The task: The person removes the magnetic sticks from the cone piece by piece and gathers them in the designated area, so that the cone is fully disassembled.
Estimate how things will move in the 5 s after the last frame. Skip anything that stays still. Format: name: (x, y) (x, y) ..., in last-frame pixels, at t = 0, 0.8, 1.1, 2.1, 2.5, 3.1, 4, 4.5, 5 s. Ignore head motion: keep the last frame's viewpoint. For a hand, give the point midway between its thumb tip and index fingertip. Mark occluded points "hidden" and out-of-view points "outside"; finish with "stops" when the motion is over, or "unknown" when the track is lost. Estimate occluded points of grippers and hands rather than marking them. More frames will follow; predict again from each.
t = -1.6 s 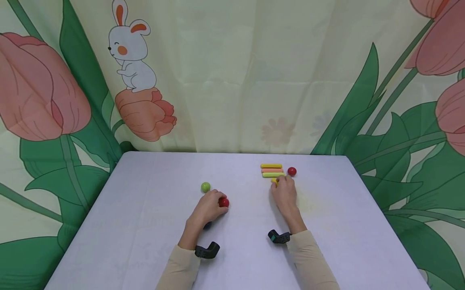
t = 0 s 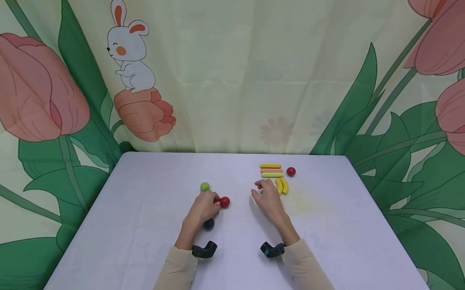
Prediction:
red magnetic ball: (225, 202) (233, 202) (235, 202) (237, 201) (243, 194) (264, 182) (292, 178) stops
dark blue magnetic ball: (209, 224) (217, 224) stops
curved pink magnetic stick: (217, 204) (225, 203) stops
left hand: (221, 205) (229, 204) stops
right hand: (256, 189) (236, 201) (235, 203) (237, 202) (243, 196) (264, 183) (293, 178) stops

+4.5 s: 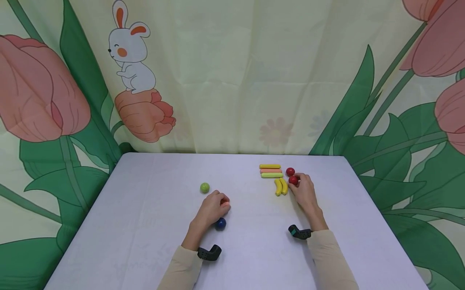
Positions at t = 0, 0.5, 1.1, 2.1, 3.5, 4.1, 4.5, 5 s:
dark blue magnetic ball: (220, 224) (220, 224) (220, 224) (217, 222) hidden (227, 203) stops
curved pink magnetic stick: (226, 205) (226, 204) (225, 204) (227, 206) (235, 201) (239, 199) stops
right hand: (295, 180) (295, 180) (296, 180) (280, 178) (241, 202) (246, 200) stops

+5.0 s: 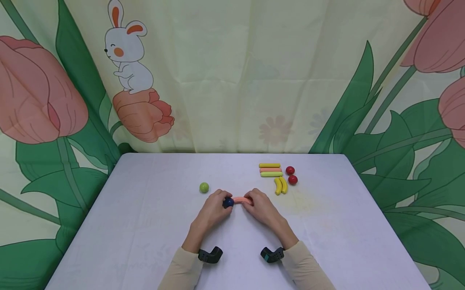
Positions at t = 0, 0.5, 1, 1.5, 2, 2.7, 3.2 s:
dark blue magnetic ball: (228, 202) (229, 201) (224, 199) (215, 195) stops
curved pink magnetic stick: (242, 200) (242, 201) (244, 199) (244, 197) (252, 187) (262, 182) (268, 181)
left hand: (234, 203) (233, 202) (229, 201) (219, 196) stops
right hand: (245, 203) (245, 203) (247, 201) (246, 198) (255, 189) (266, 184) (271, 182)

